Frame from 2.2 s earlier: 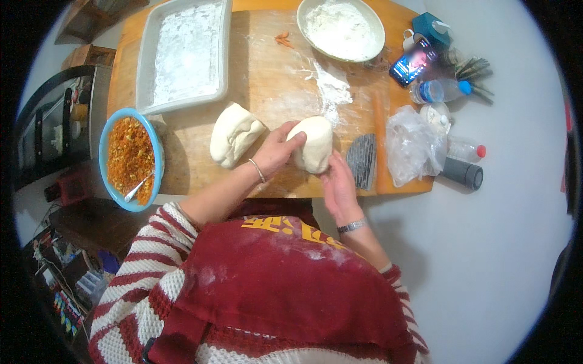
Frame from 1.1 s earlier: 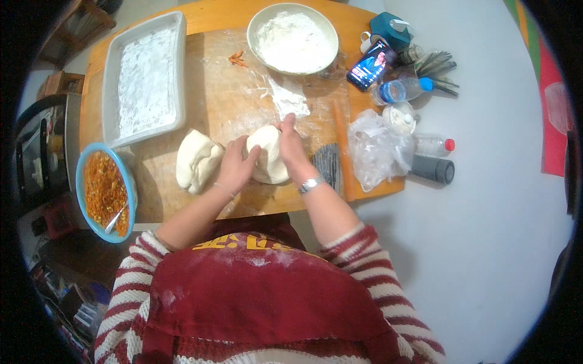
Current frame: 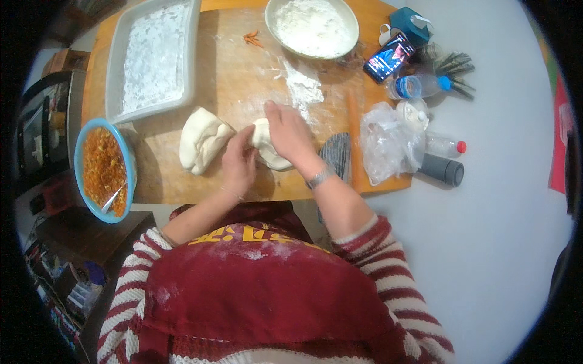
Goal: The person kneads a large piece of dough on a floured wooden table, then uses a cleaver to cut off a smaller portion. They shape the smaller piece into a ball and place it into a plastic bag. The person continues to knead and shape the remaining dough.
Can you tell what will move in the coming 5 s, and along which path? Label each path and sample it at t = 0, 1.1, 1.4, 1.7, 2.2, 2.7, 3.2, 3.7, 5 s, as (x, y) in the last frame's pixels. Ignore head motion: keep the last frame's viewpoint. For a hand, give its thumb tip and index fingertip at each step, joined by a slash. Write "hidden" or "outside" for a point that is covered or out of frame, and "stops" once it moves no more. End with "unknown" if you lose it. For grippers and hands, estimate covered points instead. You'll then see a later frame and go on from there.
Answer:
round white dough ball: (269, 146) (287, 154) (285, 152) (286, 136) (283, 142) (272, 145) (277, 153) (283, 149) (280, 148)
left hand: (250, 150)/(252, 126) (239, 182)/(243, 164) (239, 183)/(243, 165) (241, 184)/(245, 169) (241, 183)/(246, 165) (243, 184)/(246, 168) (241, 183)/(245, 166) (242, 184)/(244, 167) (244, 179)/(246, 166)
right hand: (265, 115)/(271, 121) (268, 110)/(283, 121) (270, 155)/(274, 137) (250, 133)/(257, 129) (299, 105)/(304, 122) (252, 123)/(262, 124) (269, 109)/(278, 123) (245, 140)/(250, 134) (278, 109)/(284, 125)

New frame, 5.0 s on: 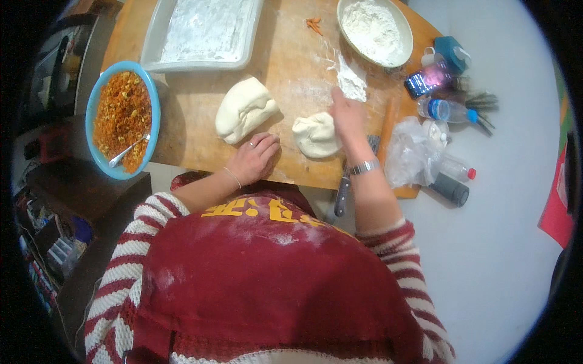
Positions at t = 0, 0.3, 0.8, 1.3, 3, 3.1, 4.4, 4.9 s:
round white dough ball: (316, 136) (301, 139) (313, 131) (317, 149) (313, 145) (314, 145) (386, 239) (394, 240)
clear plastic bag: (413, 153) (413, 153) (413, 153) (413, 153) (413, 153) (413, 153) (406, 145) (444, 171)
left hand: (270, 158)/(277, 145) (269, 159)/(275, 144) (267, 158)/(275, 144) (268, 161)/(274, 145) (265, 159)/(274, 145) (265, 159)/(274, 146) (391, 176)/(398, 169) (434, 159)/(440, 158)
right hand: (324, 98)/(324, 114) (288, 137)/(301, 131) (321, 95)/(318, 109) (280, 141)/(288, 138) (316, 130)/(321, 131) (312, 131)/(317, 131) (405, 250)/(400, 221) (414, 252)/(409, 216)

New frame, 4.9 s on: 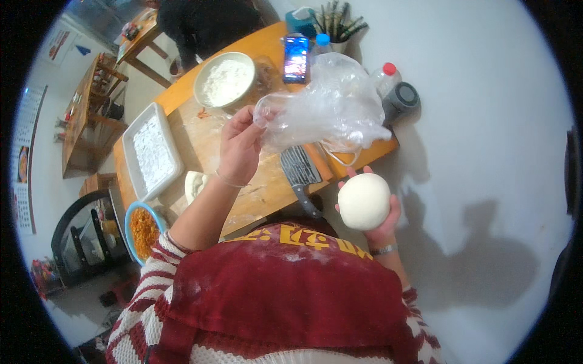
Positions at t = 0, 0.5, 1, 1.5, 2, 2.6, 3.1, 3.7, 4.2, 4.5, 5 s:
round white dough ball: (364, 201) (311, 194) (324, 204) (362, 213) (382, 199) (330, 184) (291, 177) (236, 180) (237, 174) (223, 163) (226, 166)
clear plastic bag: (326, 105) (254, 147) (280, 163) (325, 140) (273, 146) (255, 152) (269, 158) (229, 180) (233, 173) (209, 156) (253, 150)
left hand: (264, 117)/(272, 110) (214, 171)/(213, 158) (253, 199)/(266, 197) (294, 153)/(287, 122) (238, 150)/(253, 137) (214, 150)/(235, 147) (288, 182)/(292, 145) (194, 161)/(242, 151) (216, 158)/(244, 146) (211, 149)/(224, 132) (217, 161)/(224, 143)
right hand: (398, 195)/(365, 167) (345, 185)/(309, 148) (358, 198)/(317, 159) (404, 216)/(351, 149) (431, 203)/(381, 141) (365, 171)/(336, 143) (323, 141)/(283, 133) (295, 144)/(267, 143) (258, 177)/(259, 127) (222, 206)/(188, 185) (298, 132)/(296, 121)

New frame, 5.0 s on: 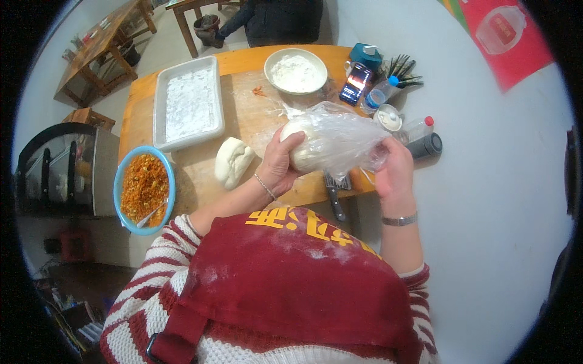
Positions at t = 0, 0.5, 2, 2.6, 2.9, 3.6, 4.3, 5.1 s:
round white dough ball: (301, 143) (298, 155) (307, 176) (297, 170) (299, 180) (344, 152) (325, 164) (300, 178)
clear plastic bag: (332, 138) (325, 149) (310, 166) (321, 163) (324, 180) (340, 131) (322, 153) (299, 163)
left hand: (303, 134)/(303, 122) (301, 153)/(293, 134) (330, 142)/(326, 105) (408, 225)/(424, 204) (405, 244)/(420, 232) (261, 91)/(261, 79) (290, 114)/(283, 107) (289, 127)/(293, 122)
right hand: (381, 138)/(380, 130) (358, 138)/(362, 130) (341, 131)/(333, 113) (289, 178)/(286, 153) (284, 179)/(274, 165) (373, 112)/(365, 128) (357, 148)/(341, 144) (297, 171)/(286, 174)

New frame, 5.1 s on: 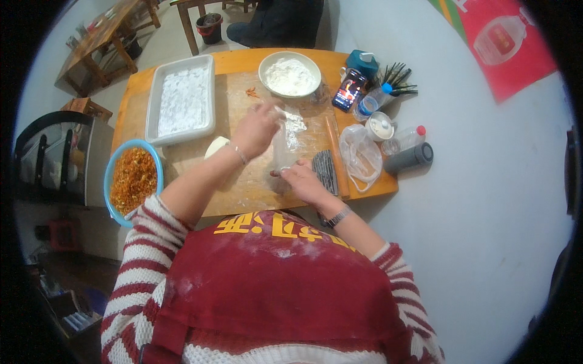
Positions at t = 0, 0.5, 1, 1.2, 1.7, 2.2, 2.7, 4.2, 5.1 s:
round white dough ball: (285, 181) (280, 184) (280, 182) (279, 182) (281, 182) (288, 184) (283, 175) (369, 170) (375, 168)
clear plastic bag: (285, 166) (281, 180) (281, 178) (280, 179) (281, 179) (288, 181) (283, 174) (371, 171) (378, 167)
whitish plastic bag with loop handles: (361, 157) (361, 157) (361, 157) (361, 157) (361, 157) (361, 157) (361, 157) (360, 147) (356, 145)
left hand: (277, 130)/(281, 125) (272, 176)/(284, 172) (274, 177)/(281, 170) (275, 178)/(277, 170) (277, 180)/(278, 170) (289, 176)/(293, 166) (281, 192)/(283, 158) (343, 150)/(354, 148) (207, 188)/(202, 178)
right hand: (282, 174)/(272, 176) (277, 189)/(278, 187) (280, 180)/(278, 180) (279, 178)/(280, 180) (280, 175)/(278, 173) (294, 170)/(288, 166) (278, 186)/(290, 159) (374, 168)/(380, 175) (248, 162)/(251, 152)

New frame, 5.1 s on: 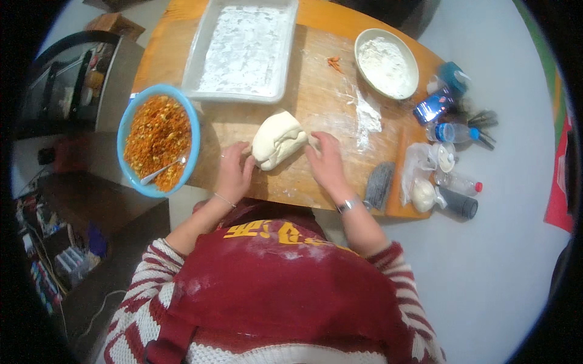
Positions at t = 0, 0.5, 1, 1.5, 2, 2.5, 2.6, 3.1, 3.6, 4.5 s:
folded oblong dough piece: (278, 139) (282, 141) (278, 140) (287, 142) (296, 154) (320, 178) (323, 184) (319, 156) (321, 146) (319, 154)
cleaver with dark handle: (379, 186) (379, 186) (379, 171) (385, 167) stops
left hand: (249, 161)/(246, 147) (284, 127)/(261, 120) (273, 123)/(258, 118) (286, 144)/(269, 119) (283, 171)/(278, 143) (304, 189)/(317, 165) (309, 190)/(320, 166) (306, 156)/(308, 141) (312, 137)/(305, 127) (301, 137)/(302, 127)
right hand: (308, 148)/(314, 135) (350, 198)/(368, 189) (361, 197)/(375, 187) (347, 140)/(369, 127) (328, 144)/(339, 122) (316, 166)/(315, 158) (321, 170)/(321, 165) (321, 152)/(324, 152) (330, 119)/(328, 128) (319, 126)/(323, 129)

